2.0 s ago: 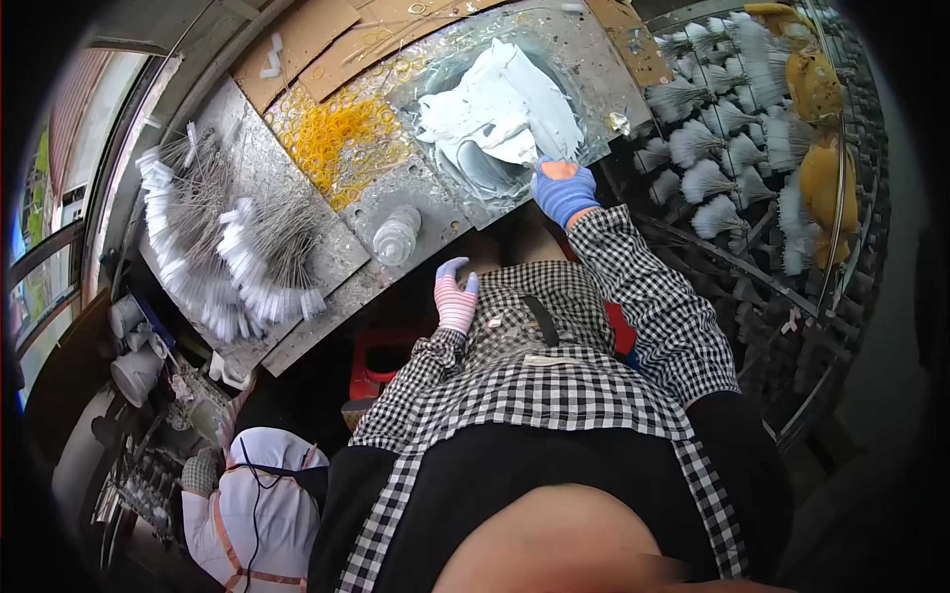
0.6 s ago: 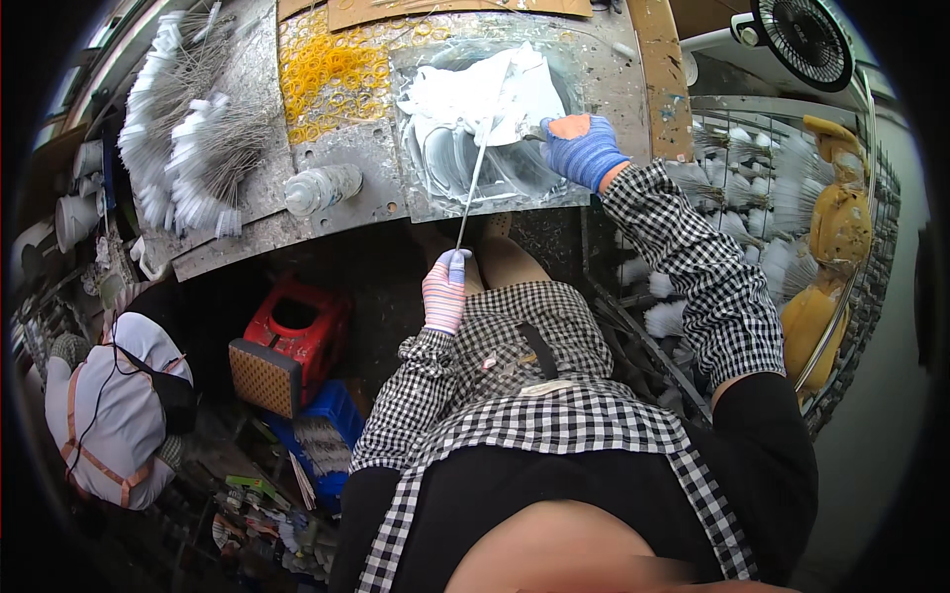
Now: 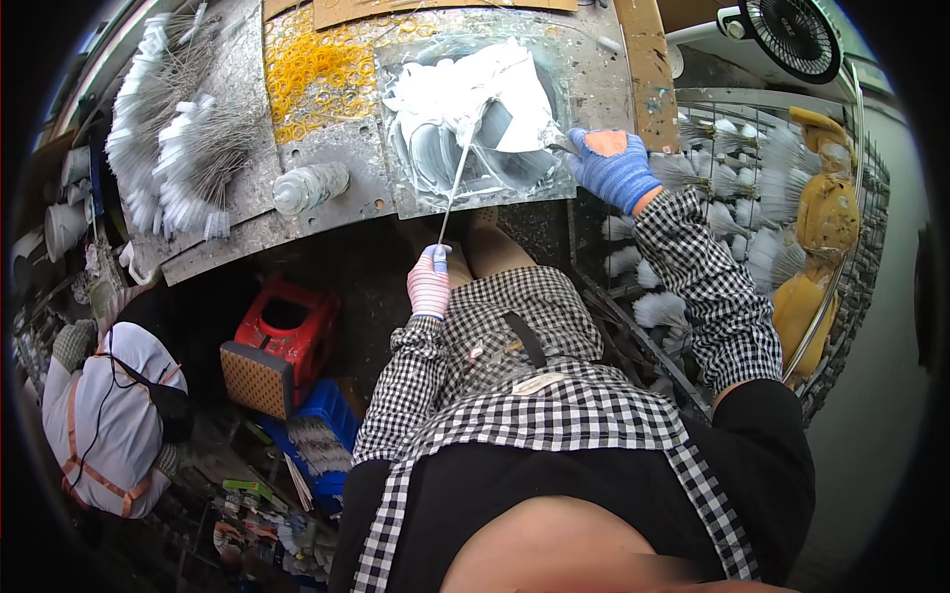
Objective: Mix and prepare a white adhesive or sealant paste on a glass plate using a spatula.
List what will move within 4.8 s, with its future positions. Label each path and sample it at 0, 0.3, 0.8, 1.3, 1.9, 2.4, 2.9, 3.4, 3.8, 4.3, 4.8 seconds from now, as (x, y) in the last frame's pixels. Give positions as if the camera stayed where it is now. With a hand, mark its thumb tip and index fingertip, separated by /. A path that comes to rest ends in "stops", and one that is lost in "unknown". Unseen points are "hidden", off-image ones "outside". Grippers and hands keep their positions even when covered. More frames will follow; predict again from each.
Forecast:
metal putty spatula: (549, 136) (578, 186) (570, 82) (497, 41) (555, 90) (507, 107) (526, 135) (556, 140) (557, 184) (453, 204) (510, 187)
long thin metal rod: (457, 178) (457, 169) (456, 171) (432, 163) (441, 170) (447, 158) (468, 178) (469, 172) (461, 173) (446, 168) (430, 157)
left hand: (442, 247)/(447, 248) (436, 245)/(438, 242) (436, 266)/(439, 262) (439, 262)/(442, 259) (440, 266)/(445, 263) (439, 263)/(443, 260) (449, 272)/(452, 267) (438, 264)/(439, 254) (417, 257)/(416, 248) (383, 247)/(384, 240) (361, 239)/(363, 230)
right hand: (571, 157)/(580, 143) (597, 215)/(607, 204) (606, 96)/(612, 87) (522, 18)/(526, 14) (592, 85)/(586, 77) (537, 111)/(537, 106) (560, 141)/(564, 139) (592, 154)/(594, 146) (589, 197)/(591, 189) (472, 241)/(484, 234) (520, 219)/(537, 212)

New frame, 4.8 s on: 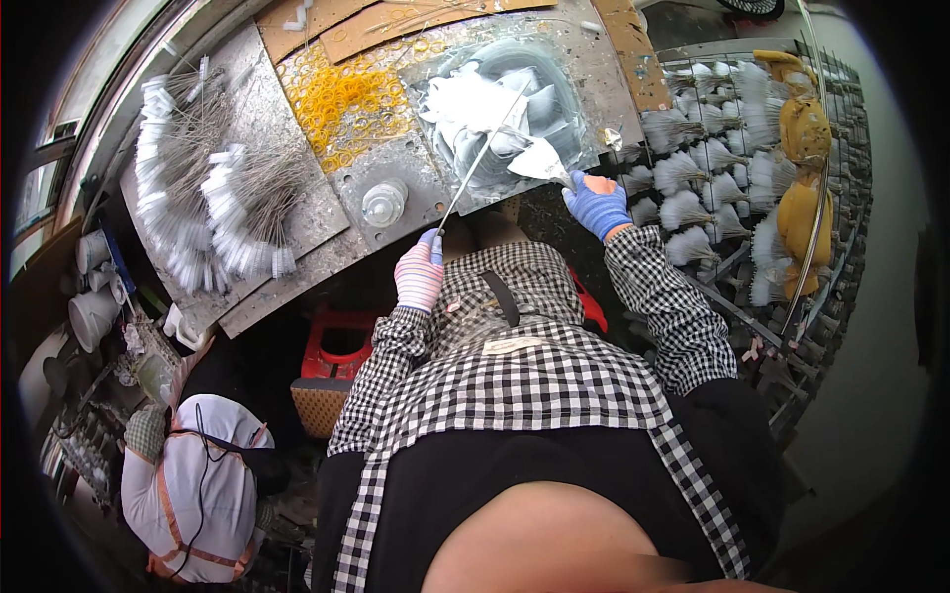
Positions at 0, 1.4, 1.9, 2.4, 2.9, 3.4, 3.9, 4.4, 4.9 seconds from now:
metal putty spatula: (551, 168) (556, 49) (457, 46) (432, 85) (537, 63) (524, 104) (450, 77) (439, 104) (484, 115)
long thin metal rod: (481, 156) (509, 164) (499, 168) (480, 183) (497, 184) (517, 165) (511, 166) (514, 177) (513, 176)
left hand: (438, 238)/(435, 231) (502, 259)/(499, 254) (528, 257)/(522, 252) (523, 263)/(520, 259) (519, 271)/(516, 267) (534, 235)/(531, 230) (523, 244)/(514, 235) stops
right hand: (567, 192)/(577, 183) (588, 48)/(588, 45) (455, 22)/(455, 21) (449, 76)/(446, 70) (558, 41)/(554, 38) (543, 94)/(543, 88) (466, 72)/(472, 60) (450, 102)/(453, 91) (511, 108)/(504, 104)

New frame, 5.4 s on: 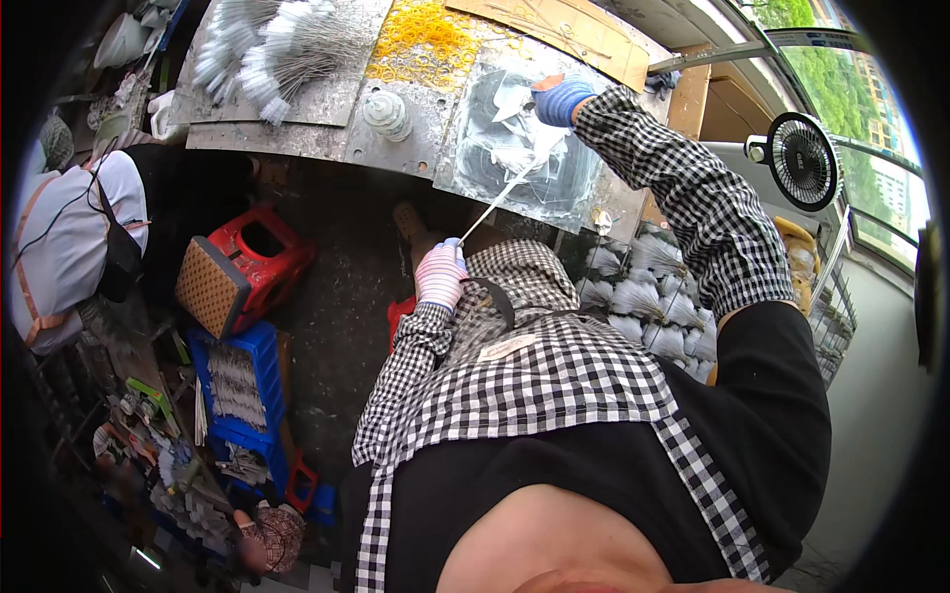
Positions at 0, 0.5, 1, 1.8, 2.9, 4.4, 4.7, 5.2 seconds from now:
metal putty spatula: (520, 98) (552, 132) (578, 159) (577, 162) (570, 164) (602, 114) (554, 121) (580, 146)
long thin metal rod: (505, 193) (497, 183) (480, 177) (494, 162) (492, 157) (485, 160) (474, 157) (476, 169)
left hand: (462, 246)/(457, 241) (437, 236)/(430, 236) (419, 236)/(412, 233) (440, 216)/(431, 215) (433, 226)/(426, 222) (447, 248)/(444, 248) (451, 242)/(448, 241) (427, 194)/(392, 169)
right hand: (543, 104)/(545, 101) (578, 137)/(577, 132) (594, 160)/(582, 176) (588, 182)/(589, 198) (578, 172)/(585, 172) (621, 132)/(623, 127) (576, 126)/(574, 121) (602, 156)/(603, 153)

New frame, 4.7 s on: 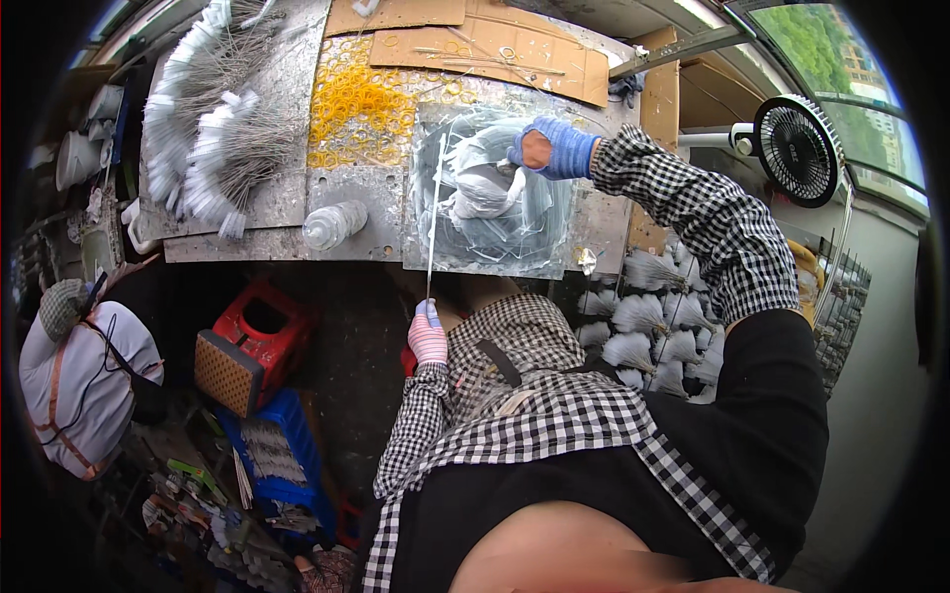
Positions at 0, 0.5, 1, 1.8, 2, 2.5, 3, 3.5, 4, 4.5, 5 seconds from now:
metal putty spatula: (506, 160) (538, 183) (543, 191) (539, 167) (519, 201) (516, 198) (535, 191) (541, 190) (526, 180) (550, 195) (545, 221)
clear plastic bottle: (334, 224) (334, 224) (360, 210) (451, 217) (449, 213) (442, 211) (447, 206) (453, 200) (458, 202) (445, 206) (443, 205)
left hand: (431, 304)/(430, 301) (395, 265)/(354, 250) (366, 206)/(348, 187) (414, 204)/(414, 192) (409, 201)/(409, 184) (404, 194)/(400, 184) (410, 192)/(405, 180) (421, 186)/(416, 177) (428, 187)/(421, 179) (418, 198)/(413, 189) (415, 197)/(410, 188)
right hand: (530, 159)/(528, 154) (564, 188)/(564, 184) (560, 209)/(559, 206) (561, 187)/(562, 187) (539, 207)/(540, 206) (541, 205)/(542, 205) (555, 202)/(555, 202) (551, 200)/(556, 197) (545, 190)/(546, 189) (569, 208)/(570, 206) (561, 239)/(563, 237)

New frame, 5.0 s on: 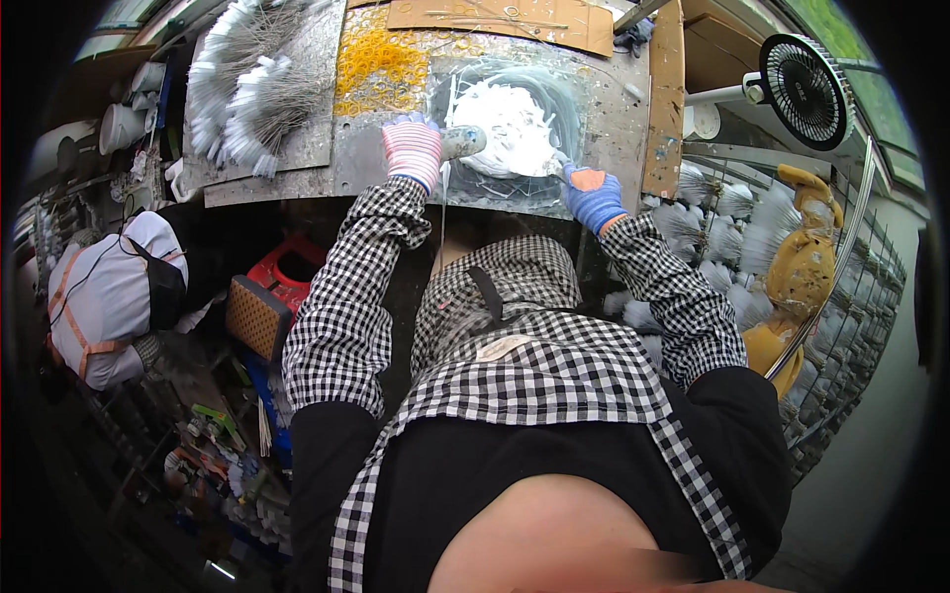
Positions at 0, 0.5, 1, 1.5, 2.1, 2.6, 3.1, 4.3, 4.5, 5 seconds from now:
metal putty spatula: (555, 163) (580, 152) (571, 104) (549, 72) (558, 127) (578, 147) (589, 180) (574, 185) (573, 163) (601, 190)
long thin metal rod: (445, 175) (445, 175) (445, 175) (445, 175) (473, 176) (469, 176) (480, 170) (509, 170) (516, 175) (501, 174)
clear plastic bottle: (453, 142) (452, 150) (355, 139) (355, 168) stops
left hand: (426, 134)/(423, 127) (443, 179)/(428, 139) (372, 149)/(372, 136) (397, 198)/(378, 185) (468, 251)/(476, 242) (459, 246)/(467, 239) (453, 230)/(460, 226) (450, 230)/(447, 224) (457, 230)/(456, 221) (445, 226)/(445, 218)
right hand: (571, 181)/(574, 180) (594, 163)/(600, 156) (592, 105)/(593, 100) (573, 63)/(569, 56) (588, 117)/(584, 112) (612, 147)/(607, 138) (614, 202)/(616, 183) (578, 211)/(591, 202) (577, 178)/(588, 171) (609, 216)/(619, 206)

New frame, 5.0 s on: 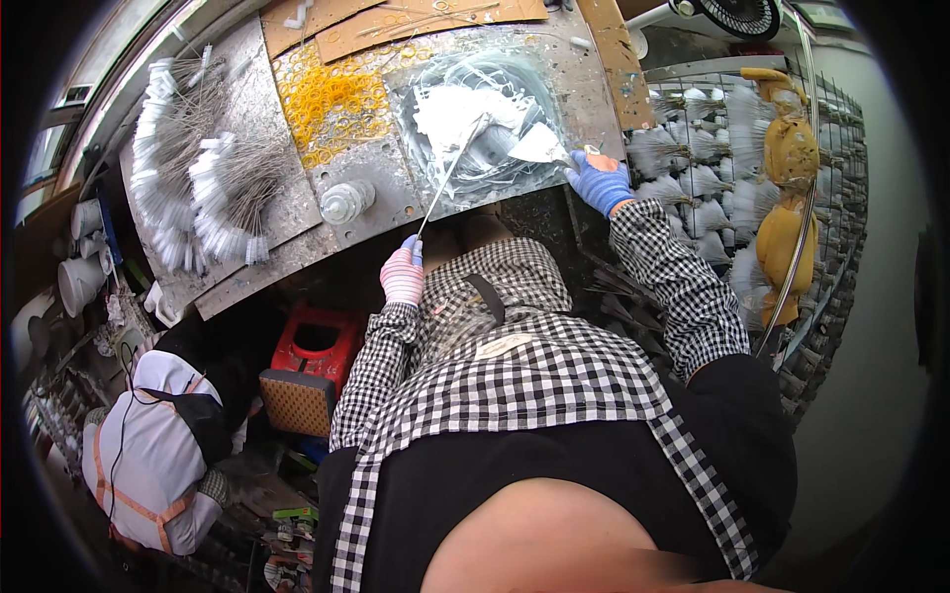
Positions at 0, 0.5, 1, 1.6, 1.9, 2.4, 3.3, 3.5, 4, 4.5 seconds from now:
metal putty spatula: (552, 150) (539, 98) (438, 74) (479, 95) (470, 129) (500, 137) (415, 109) (426, 132) (476, 119) (424, 145)
long thin metal rod: (448, 175) (450, 175) (425, 181) (428, 194) (427, 196) (474, 191) (470, 190) (471, 197) (471, 191) (474, 200)
left hand: (419, 244)/(416, 236) (430, 269)/(425, 261) (451, 273)/(448, 268) (444, 287)/(441, 282) (447, 285)/(442, 281) (481, 276)/(475, 269) (469, 265)/(466, 258) stops
right hand: (569, 172)/(577, 158) (566, 111)/(569, 106) (451, 41)/(450, 41) (505, 68)/(503, 65) (491, 113)/(489, 110) (520, 140)/(518, 123) (433, 108)/(441, 96) (444, 131)/(452, 123) (497, 109)/(508, 105) (445, 138)/(453, 131)

